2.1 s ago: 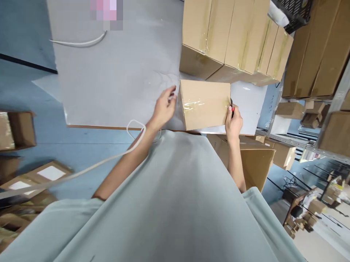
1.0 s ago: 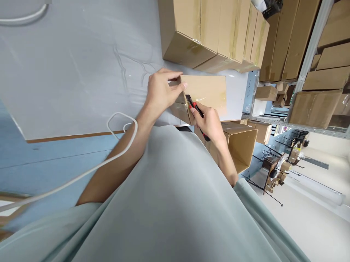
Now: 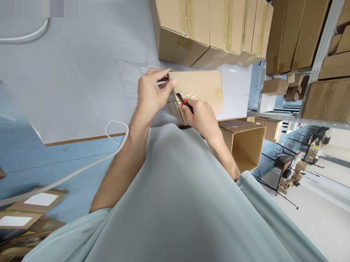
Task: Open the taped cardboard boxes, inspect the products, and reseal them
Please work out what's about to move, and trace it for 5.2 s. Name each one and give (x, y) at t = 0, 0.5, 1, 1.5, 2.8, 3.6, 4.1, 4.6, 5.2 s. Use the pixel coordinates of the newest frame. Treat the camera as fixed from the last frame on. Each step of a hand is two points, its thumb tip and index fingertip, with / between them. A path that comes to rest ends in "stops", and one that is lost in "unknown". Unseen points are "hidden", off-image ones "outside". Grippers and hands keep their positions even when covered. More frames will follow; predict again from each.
small taped cardboard box: (197, 93) (198, 97) (197, 97) (195, 104) (197, 105) (194, 106) (194, 105) (193, 100) (189, 103)
red and black utility knife: (185, 103) (185, 109) (190, 108) (198, 105) (191, 114) (218, 115) stops
left hand: (182, 81)/(173, 70) (183, 80)/(178, 73) (179, 83)/(178, 74) (184, 85)/(177, 79) (181, 89)/(179, 84) (178, 110)/(177, 83) (192, 105)/(178, 74) (216, 111)/(214, 109) (217, 113)/(217, 109)
right hand: (182, 108)/(182, 113) (181, 111)/(180, 116) (182, 108)/(186, 117) (183, 105)/(191, 101) (187, 114)/(189, 119) (211, 112)/(213, 112) (215, 113)/(212, 112) (219, 116)/(214, 110) (217, 114)/(214, 108)

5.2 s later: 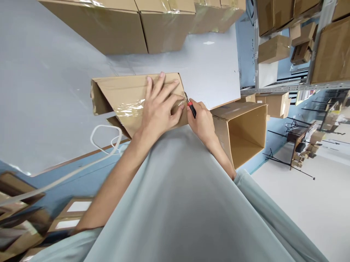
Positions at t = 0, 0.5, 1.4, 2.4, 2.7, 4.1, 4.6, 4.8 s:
small taped cardboard box: (140, 103) (143, 109) (143, 106) (144, 102) (138, 100) (140, 98) (149, 104) (150, 103)
red and black utility knife: (191, 106) (194, 111) (189, 121) (178, 115) (174, 110) (177, 109) (206, 90) (208, 85)
left hand: (186, 107)/(186, 101) (186, 110)/(189, 104) (184, 109)/(183, 105) (183, 105)/(175, 103) (179, 101)/(170, 103) (181, 102)/(174, 101) (160, 95)/(160, 93) (103, 109)/(88, 98)
right hand: (188, 108)/(185, 100) (187, 113)/(188, 114) (191, 122)/(189, 121) (186, 116)/(182, 112) (186, 112)/(181, 110) (188, 112)/(184, 114) (208, 93)/(209, 90) (207, 88)/(209, 83)

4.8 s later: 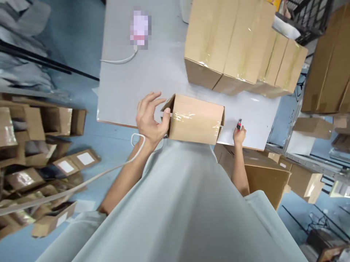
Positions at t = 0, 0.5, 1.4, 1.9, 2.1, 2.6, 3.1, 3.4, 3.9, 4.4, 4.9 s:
small taped cardboard box: (195, 120) (191, 119) (167, 100) (160, 101) (157, 108) (159, 110) (160, 105) (165, 109) (168, 110) (172, 107) (168, 103)
green and pink product box: hidden hidden hidden hidden (171, 116) (171, 116) (171, 116) (171, 116) (172, 111) (174, 106) (158, 94)
left hand: (170, 111)/(168, 102) (153, 105)/(164, 120) (194, 110)/(193, 112) (163, 113)/(165, 115) (159, 126)/(160, 132) (159, 132)/(160, 138) (157, 134)/(156, 139) (161, 123)/(165, 120) unknown
right hand: (237, 128)/(241, 126) (213, 121)/(218, 118) (203, 117)/(204, 116) (189, 106)/(190, 107) (178, 107)/(180, 98) (177, 104)/(174, 97) (176, 72)/(181, 68) (176, 125)/(174, 117) (184, 130)/(189, 121) (183, 124)/(191, 118) (184, 121)/(197, 103)

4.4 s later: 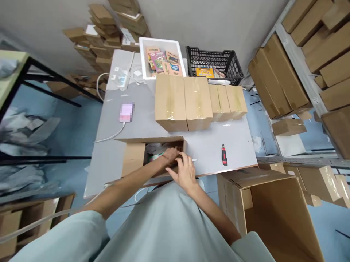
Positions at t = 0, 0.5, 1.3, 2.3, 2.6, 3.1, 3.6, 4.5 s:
small taped cardboard box: (154, 157) (149, 156) (140, 159) stops
green and pink product box: (157, 156) (134, 153) (167, 135) (166, 135) (176, 136) (174, 144) (163, 147) (157, 153)
left hand: (184, 155)/(185, 149) (121, 151)/(111, 139) (119, 139)/(140, 141) (148, 161)/(146, 152) (148, 144)/(141, 130) (158, 130)/(158, 122) (155, 135)/(136, 117) (148, 143)/(137, 131)
right hand: (167, 169)/(174, 161) (164, 166)/(173, 147) (197, 134)/(197, 130) (191, 124)/(189, 116) (196, 143)/(198, 136) (190, 154)/(177, 162) (172, 170)/(183, 151) (174, 176)/(182, 151)

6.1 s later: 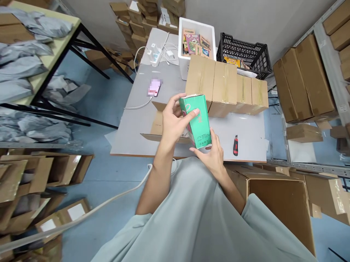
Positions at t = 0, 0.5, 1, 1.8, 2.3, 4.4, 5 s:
small taped cardboard box: (165, 127) (165, 127) (165, 127) (165, 127) (165, 127) (114, 158) (73, 197)
green and pink product box: (197, 122) (198, 124) (199, 127) (198, 123) (219, 124) hidden hidden
left hand: (201, 112)/(188, 96) (191, 110)/(184, 93) (187, 105)/(193, 101) (206, 110)/(198, 101) (221, 119)/(218, 117) outside/(17, 203) outside
right hand: (189, 148)/(208, 127) (202, 147)/(204, 131) (212, 149)/(201, 147) (196, 144)/(209, 128) (224, 131)/(226, 124) unknown

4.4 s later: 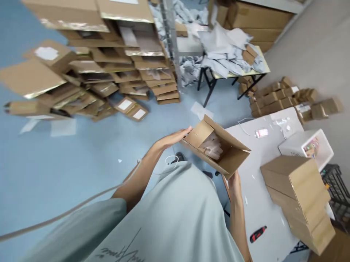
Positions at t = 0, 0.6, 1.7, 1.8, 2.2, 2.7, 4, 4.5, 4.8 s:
small taped cardboard box: (216, 148) (168, 126) (163, 113) stops
left hand: (194, 128)/(196, 134) (117, 110)/(137, 119) (149, 113)/(142, 110) unknown

